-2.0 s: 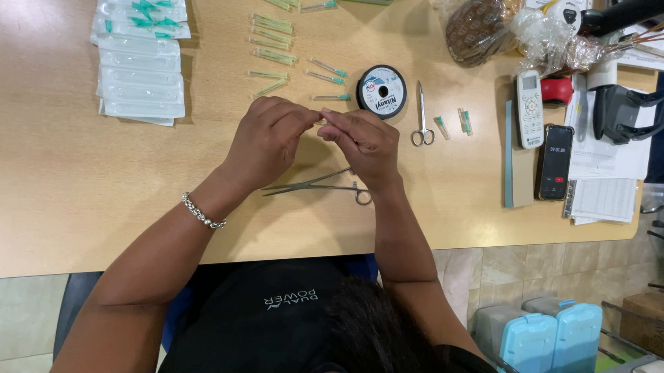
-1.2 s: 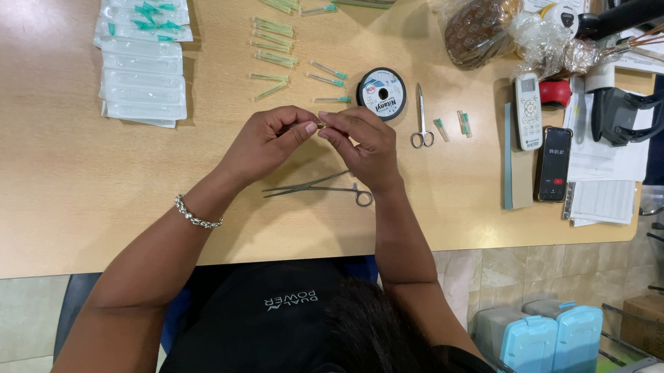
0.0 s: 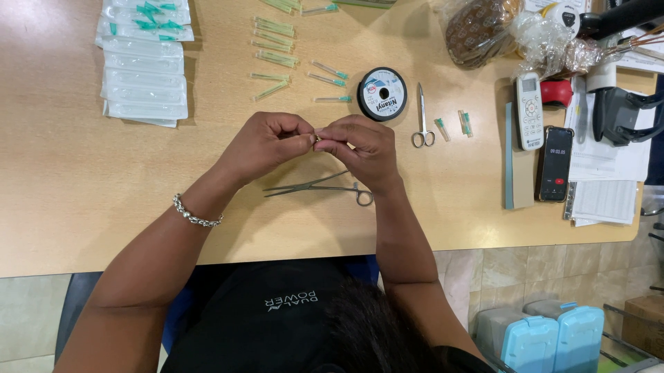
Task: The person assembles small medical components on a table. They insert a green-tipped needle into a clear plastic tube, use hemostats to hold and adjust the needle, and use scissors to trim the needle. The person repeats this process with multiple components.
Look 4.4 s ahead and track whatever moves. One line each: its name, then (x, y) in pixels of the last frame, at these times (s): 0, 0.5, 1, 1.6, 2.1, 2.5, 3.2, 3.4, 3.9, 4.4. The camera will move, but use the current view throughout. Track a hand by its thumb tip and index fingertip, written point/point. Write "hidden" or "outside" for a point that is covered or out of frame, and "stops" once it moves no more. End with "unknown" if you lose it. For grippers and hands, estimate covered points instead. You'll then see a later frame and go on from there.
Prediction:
needle with green hub: (337, 99) (337, 99) (337, 99) (337, 99) (338, 103) (323, 115) (329, 120) (328, 122) (321, 122) (316, 122)
clear plastic needle cap: (327, 99) (327, 99) (327, 99) (327, 99) (328, 102) (317, 114) (319, 119) (320, 121) (291, 123) (287, 115)
yellowish clear plastic tube: (314, 137) (313, 137) (305, 132) (311, 126) hidden hidden hidden hidden hidden (284, 88)
left hand: (313, 143)/(314, 145) (312, 145)/(315, 147) (312, 138)/(323, 139) (306, 130)/(321, 132) (276, 87)/(279, 84) (307, 114)/(305, 91) (307, 120)/(302, 124) (307, 120)/(302, 123) (282, 122)/(286, 118) (280, 111)/(276, 97)
right hand: (314, 142)/(317, 131) (315, 139)/(316, 132) (320, 133)/(322, 126) (315, 126)/(318, 120) (350, 100)/(350, 94) (330, 112)/(333, 111) (340, 112)/(325, 101) (342, 114)/(326, 102) (347, 102)/(340, 89) (330, 125)/(328, 119)

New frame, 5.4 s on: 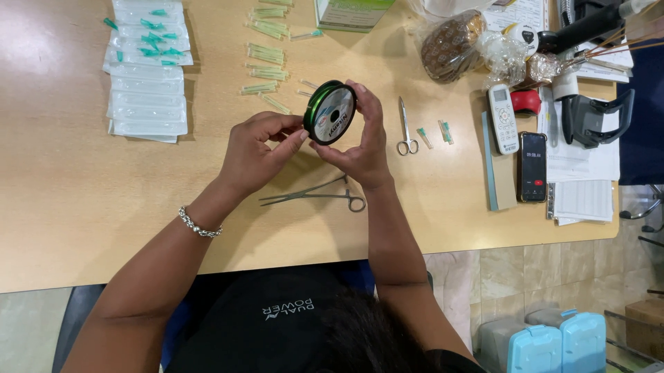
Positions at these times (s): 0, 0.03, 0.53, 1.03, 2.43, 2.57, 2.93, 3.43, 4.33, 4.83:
black spool of nylon line: (331, 112) (329, 114) (311, 114) (340, 122) (374, 178) (376, 177) (371, 164) (365, 163) (366, 113) (366, 113)
left hand: (304, 132)/(303, 119) (304, 132)/(303, 118) (282, 113)/(291, 108) (269, 106)/(277, 112) outside unknown
right hand: (310, 142)/(363, 85) (309, 143)/(360, 86) (296, 158)/(348, 91) (334, 128)/(346, 106) (367, 153)/(357, 151) (368, 152)/(360, 152) (365, 140)/(364, 134) (360, 138)/(358, 135) (359, 81)/(367, 93) (409, 149)/(416, 139)

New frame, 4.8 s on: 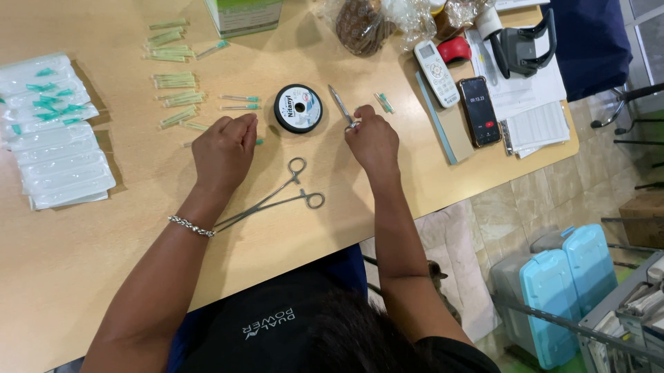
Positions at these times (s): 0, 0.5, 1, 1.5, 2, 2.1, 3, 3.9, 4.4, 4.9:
small steel scissors: (344, 112) (340, 108) (286, 149) (325, 118) (328, 129) stops
needle with green hub: (258, 142) (258, 142) (258, 142) (258, 142) hidden hidden hidden (183, 125) (204, 135) (204, 135)
left hand: (252, 123)/(252, 120) (250, 121)/(250, 119) (247, 118)/(248, 117) (234, 115)/(235, 113) (257, 135)/(262, 137) (260, 137)/(265, 142) (246, 152)/(253, 146) (179, 134)/(171, 119) (200, 141)/(195, 128) (196, 142)/(191, 129)
right hand: (353, 131)/(357, 119) (326, 127)/(335, 126) (286, 139)/(285, 161) (316, 138)/(320, 127) (288, 136)/(289, 124) (265, 141)/(266, 124) (428, 28)/(434, 32) (224, 130)/(222, 131) (220, 137)/(219, 134) (209, 141)/(211, 138)

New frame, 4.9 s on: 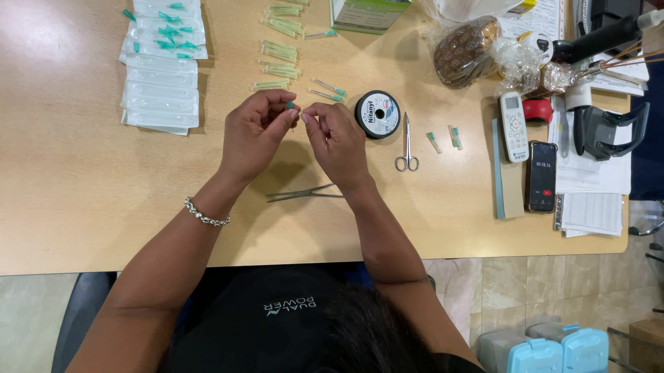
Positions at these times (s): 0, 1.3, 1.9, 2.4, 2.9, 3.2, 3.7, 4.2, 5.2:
needle with green hub: (292, 109) (272, 95) (273, 95) (273, 95) (273, 94) (273, 94) (255, 85) (261, 87) (311, 130)
left hand: (292, 112)/(293, 98) (278, 95)/(271, 85) (278, 95)/(271, 85) (278, 95)/(271, 85) (279, 95)/(272, 85) (278, 97)/(272, 87) (263, 86)/(249, 72) (267, 90)/(251, 73) (312, 136)/(302, 108)
right hand: (304, 115)/(307, 113) (305, 128)/(306, 130) (306, 128)/(307, 130) (306, 129)/(308, 131) (302, 126)/(304, 126) (297, 122)/(297, 118) (300, 125)/(303, 123) (294, 130)/(302, 111) (334, 103)/(331, 105)

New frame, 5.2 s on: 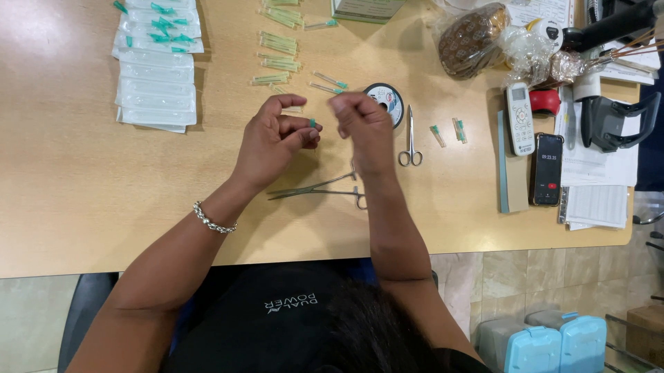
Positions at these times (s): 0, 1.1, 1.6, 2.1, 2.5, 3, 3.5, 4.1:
needle with green hub: (312, 126) (317, 131) (315, 128) (314, 127) (313, 126) (293, 109) (277, 99) (270, 93)
left hand: (314, 132)/(302, 103) (320, 135)/(317, 124) (318, 131)/(313, 121) (317, 130)/(312, 120) (316, 130)/(312, 120) (299, 114)/(291, 104) (285, 99)/(273, 94) (274, 93)/(262, 90)
right hand: (336, 98)/(333, 101) (341, 96)/(340, 98) (378, 80)/(374, 83) (411, 75)/(406, 75) (387, 78)/(374, 74) (345, 184)/(340, 136) (369, 208)/(361, 175) (363, 207)/(353, 187)

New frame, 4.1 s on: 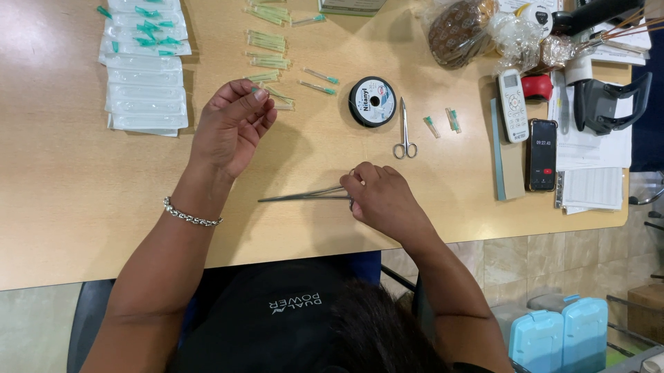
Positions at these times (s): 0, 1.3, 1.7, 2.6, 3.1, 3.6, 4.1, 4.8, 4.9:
long steel hemostat: (311, 195) (273, 134) (282, 129) stops
needle with green hub: (259, 92) (248, 80) (266, 79) stops
left hand: (264, 92)/(251, 90) (251, 83)/(237, 84) (257, 83)/(253, 77) (255, 83)/(254, 80) (257, 85)/(255, 85) (255, 84)/(255, 83) (256, 84)/(257, 88) stops
right hand: (360, 202)/(349, 183) (263, 194)/(275, 187) (274, 189)/(290, 181) (277, 189)/(296, 182) (277, 192)/(292, 186) (276, 191)/(292, 186) (284, 196)/(296, 193) (266, 187)/(297, 176) (269, 183)/(298, 174)

